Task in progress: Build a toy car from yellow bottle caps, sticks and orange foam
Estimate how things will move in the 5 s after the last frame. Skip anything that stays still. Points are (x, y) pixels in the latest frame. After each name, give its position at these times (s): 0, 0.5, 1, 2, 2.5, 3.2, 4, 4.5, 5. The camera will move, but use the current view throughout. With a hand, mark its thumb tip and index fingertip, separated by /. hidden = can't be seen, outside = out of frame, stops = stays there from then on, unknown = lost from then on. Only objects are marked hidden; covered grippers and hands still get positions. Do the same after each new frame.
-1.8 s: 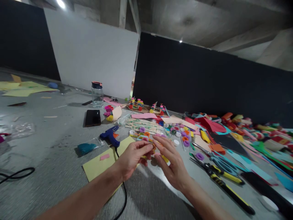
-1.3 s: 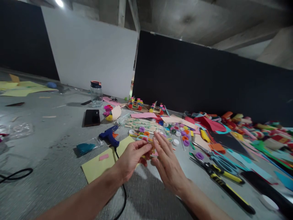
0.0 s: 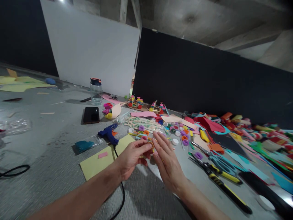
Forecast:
right hand: (155, 153)/(150, 139) (154, 154)/(150, 139) (155, 152)/(151, 144) (157, 147)/(153, 147) (155, 150)/(152, 148) (156, 153)/(149, 139) (155, 152)/(151, 145) (156, 150)/(151, 144) (156, 149)/(152, 144)

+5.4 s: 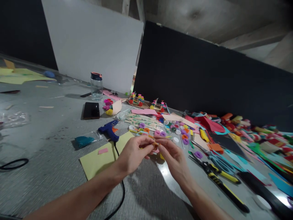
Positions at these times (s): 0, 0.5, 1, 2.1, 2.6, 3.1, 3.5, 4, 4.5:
small orange foam disc: (155, 145) (157, 146) (155, 144) (153, 145) (154, 145) (156, 144) (155, 143) (149, 139) (151, 143)
left hand: (156, 146)/(158, 145) (158, 147)/(159, 145) (156, 143)/(157, 144) (157, 143)/(158, 146) (156, 140)/(157, 143) (156, 144)/(158, 146) (156, 141)/(157, 144) (152, 137)/(151, 141) (152, 142)/(150, 145)
right hand: (159, 145)/(154, 143) (158, 146)/(157, 149) (158, 146)/(156, 145) (161, 149)/(154, 137) (158, 148)/(154, 142) (160, 147)/(154, 142) (161, 147)/(154, 144) (160, 145)/(158, 139) (155, 152)/(155, 149)

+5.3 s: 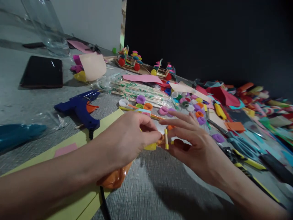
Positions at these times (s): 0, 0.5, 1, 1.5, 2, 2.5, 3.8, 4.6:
left hand: (163, 135)/(159, 143) (160, 137)/(157, 142) (157, 139)/(157, 136) (161, 138)/(159, 141) (159, 146)/(161, 141) (158, 142)/(159, 143) (156, 140)/(160, 143) (155, 143)/(162, 142)

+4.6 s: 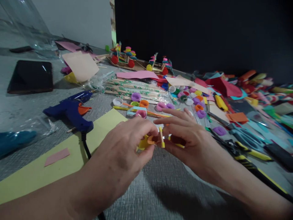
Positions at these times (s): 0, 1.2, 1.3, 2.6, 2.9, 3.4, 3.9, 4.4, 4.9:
small orange foam disc: (152, 140) hidden hidden (168, 141) (170, 142) (163, 140) (157, 137) (157, 142) (161, 143)
orange foam lump: (177, 141) (178, 141) (178, 141) (190, 144) (193, 144) (186, 145) hidden hidden hidden
right hand: (160, 139)/(160, 144) (163, 139)/(159, 143) (165, 138)/(160, 141) (171, 139)/(167, 135) (175, 142)/(174, 145) (171, 143)/(166, 141) (172, 151)/(154, 127) (168, 165)/(153, 126) (176, 162)/(154, 130)

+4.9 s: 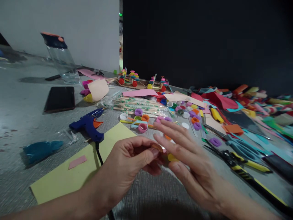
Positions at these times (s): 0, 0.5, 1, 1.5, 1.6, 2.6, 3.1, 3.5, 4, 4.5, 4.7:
small orange foam disc: (157, 149) (158, 152) (161, 155) (161, 155) (162, 156) (162, 156) (160, 153) (163, 155) stops
left hand: (163, 148)/(167, 152) (164, 152)/(171, 156) (164, 158)/(172, 161) (166, 154)/(170, 159) (166, 155)/(170, 159) (166, 157)/(171, 161) (164, 150)/(167, 155) (168, 155)/(167, 169) (171, 155)/(166, 170) (169, 152)/(167, 166) (167, 148)/(169, 167)
right hand: (168, 162)/(152, 139) (167, 161)/(150, 143) (162, 161)/(156, 154) (171, 155)/(153, 149) (172, 155)/(153, 150) (172, 161)/(156, 145) (162, 158)/(157, 147) (164, 164)/(159, 151) (166, 163)/(161, 151) (165, 162)/(158, 150) (167, 161)/(162, 150)

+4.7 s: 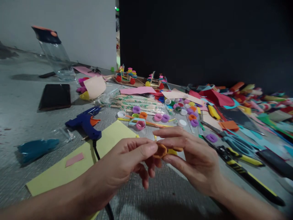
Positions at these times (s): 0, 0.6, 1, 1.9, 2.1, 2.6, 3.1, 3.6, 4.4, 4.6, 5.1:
small orange foam disc: (160, 151) (162, 152) (162, 152) (163, 147) (162, 148) (161, 149) (163, 149) (158, 151) (157, 155) (157, 155) (144, 148)
orange foam lump: (177, 149) (176, 150) (176, 149) (178, 148) (177, 148) (176, 150) (177, 149) (175, 148) (171, 146) (172, 146) (174, 146)
left hand: (163, 144)/(165, 163) (162, 145)/(164, 165) (162, 150)/(169, 152) (157, 140)/(158, 156) (159, 144)/(157, 166) (159, 145)/(155, 164) (163, 143)/(168, 157) (164, 146)/(163, 160) (163, 146)/(162, 157) (164, 146)/(162, 157) (150, 142)/(146, 148)
right hand: (163, 157)/(158, 146) (165, 157)/(159, 145) (165, 156)/(159, 145) (168, 151)/(163, 141) (167, 151)/(161, 142) (165, 153)/(160, 145) (167, 153)/(161, 142) (165, 161)/(153, 143) (163, 167)/(154, 145) (163, 167)/(155, 143) (156, 152)/(155, 139)

